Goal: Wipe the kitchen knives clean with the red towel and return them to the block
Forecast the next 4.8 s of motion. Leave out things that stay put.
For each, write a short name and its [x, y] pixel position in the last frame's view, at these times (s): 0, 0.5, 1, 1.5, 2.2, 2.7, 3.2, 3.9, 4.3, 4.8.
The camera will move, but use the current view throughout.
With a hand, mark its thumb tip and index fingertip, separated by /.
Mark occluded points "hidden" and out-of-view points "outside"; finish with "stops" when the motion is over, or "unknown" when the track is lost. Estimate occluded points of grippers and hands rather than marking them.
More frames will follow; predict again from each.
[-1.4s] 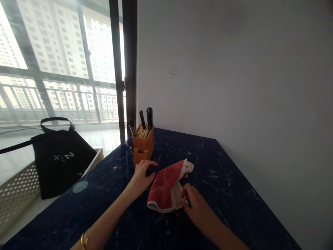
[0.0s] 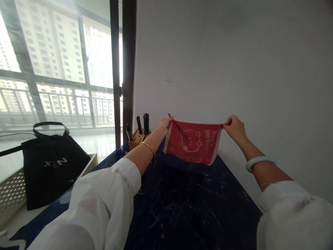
red towel: [193, 142] [188, 157] [180, 201] [182, 197] [182, 187] [181, 186] [174, 183] [161, 184] stops
left hand: [172, 116]/[172, 116] [165, 137]/[164, 140] [146, 196]/[146, 199] [158, 170]/[155, 169] [160, 165]/[157, 163] [179, 212]/[179, 209] [153, 178]/[149, 186] [142, 174]/[139, 182] [148, 174]/[146, 177] [147, 176]/[143, 181]
right hand: [226, 125]/[227, 124] [226, 154]/[231, 153] [232, 222]/[240, 224] [215, 188]/[214, 185] [204, 175]/[204, 172] [208, 189]/[212, 185] [188, 166]/[192, 163] [159, 168]/[162, 165] [187, 192]/[186, 188] [187, 190]/[186, 187]

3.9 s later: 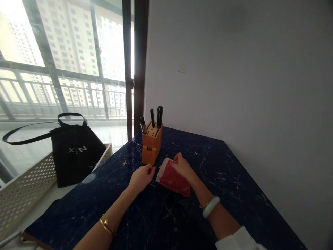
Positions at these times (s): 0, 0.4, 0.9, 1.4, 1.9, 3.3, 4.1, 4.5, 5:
red towel: [173, 178] [176, 176] [175, 177] [175, 177] [178, 177] [168, 167] [165, 164] stops
left hand: [155, 167]/[152, 174] [160, 168]/[158, 170] [159, 169]/[155, 173] [159, 166]/[155, 175] [165, 173]/[160, 177] [153, 154]/[140, 143] [152, 156]/[138, 144] [153, 156]/[138, 143] [151, 155]/[140, 141]
right hand: [172, 163]/[174, 160] [201, 189]/[200, 185] [200, 187]/[199, 184] [199, 190]/[198, 184] [200, 190]/[198, 184] [181, 169]/[184, 167] [178, 164]/[181, 163] [184, 169]/[186, 163] [197, 181]/[197, 180]

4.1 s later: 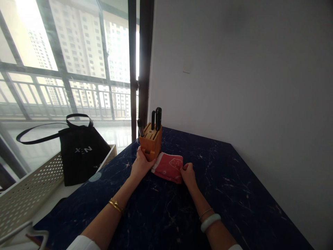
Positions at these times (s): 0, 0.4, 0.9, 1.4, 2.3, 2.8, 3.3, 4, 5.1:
left hand: [155, 158]/[141, 146] [156, 158]/[141, 145] [154, 158]/[142, 143] [173, 179]/[171, 184] [174, 182]/[170, 187] [174, 185]/[170, 189] [174, 186]/[169, 190] [175, 184]/[171, 190] [161, 157]/[147, 149]
right hand: [182, 168]/[185, 167] [188, 173]/[191, 167] [202, 187]/[202, 186] [200, 189]/[200, 199] [198, 192]/[200, 203] [198, 191]/[200, 202] [197, 192]/[199, 203] [197, 192]/[199, 202] [187, 178]/[190, 176]

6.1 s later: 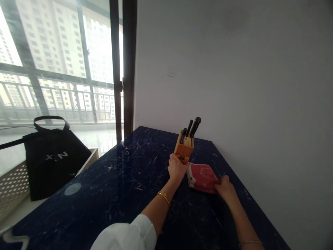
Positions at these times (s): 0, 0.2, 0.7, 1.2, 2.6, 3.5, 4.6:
red towel: [202, 178] [204, 179] [204, 178] [203, 178] [204, 188] [206, 189] [201, 199]
knife with silver and black handle: [183, 136] [183, 136] [183, 136] [183, 136] [183, 136] [192, 128] [170, 146]
left hand: [188, 163]/[177, 154] [192, 164]/[181, 154] [194, 164]/[183, 154] [192, 164]/[181, 155] [180, 155]/[179, 148] [195, 127]/[190, 130] [153, 141]/[156, 139]
right hand: [217, 185]/[219, 180] [218, 186]/[221, 182] [216, 185]/[218, 181] [214, 184]/[217, 180] [187, 192]/[189, 189] [186, 191]/[188, 190] [197, 179]/[196, 182]

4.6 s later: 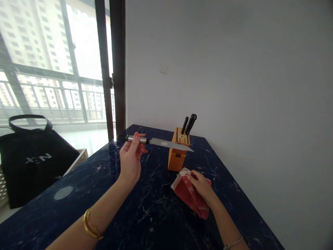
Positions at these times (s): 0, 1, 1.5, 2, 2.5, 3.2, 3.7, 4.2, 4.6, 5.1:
red towel: [190, 194] [175, 187] [172, 189] [174, 189] [182, 183] [176, 183] [191, 178] stops
knife with silver and black handle: [155, 142] [171, 169] [174, 172] [181, 172] [174, 177] [178, 178] [175, 176] [178, 180] [176, 179] [175, 178]
left hand: [139, 137]/[143, 136] [161, 177]/[163, 171] [164, 182]/[167, 176] [167, 185]/[170, 178] [165, 183]/[168, 184] [167, 186]/[171, 186] [166, 186]/[169, 185] [168, 189]/[172, 187] [167, 188]/[171, 185] [166, 185]/[169, 184]
right hand: [187, 175]/[187, 178] [189, 169]/[186, 166] [179, 173]/[174, 172] [178, 174]/[176, 171] [196, 166]/[196, 166] [179, 172]/[179, 170] [208, 165]/[211, 166] [202, 166]/[204, 164] stops

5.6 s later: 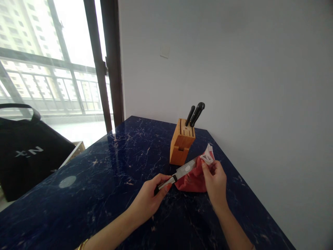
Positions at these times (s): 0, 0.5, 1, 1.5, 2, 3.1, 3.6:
red towel: [195, 175] [197, 174] [194, 175] [195, 173] [191, 169] [193, 174] [194, 175]
right hand: [203, 164]/[204, 164] [211, 163]/[214, 164] [204, 164]/[207, 165] [204, 166]/[207, 165] [181, 179]/[180, 177] [195, 169]/[195, 166] [199, 168]/[200, 165]

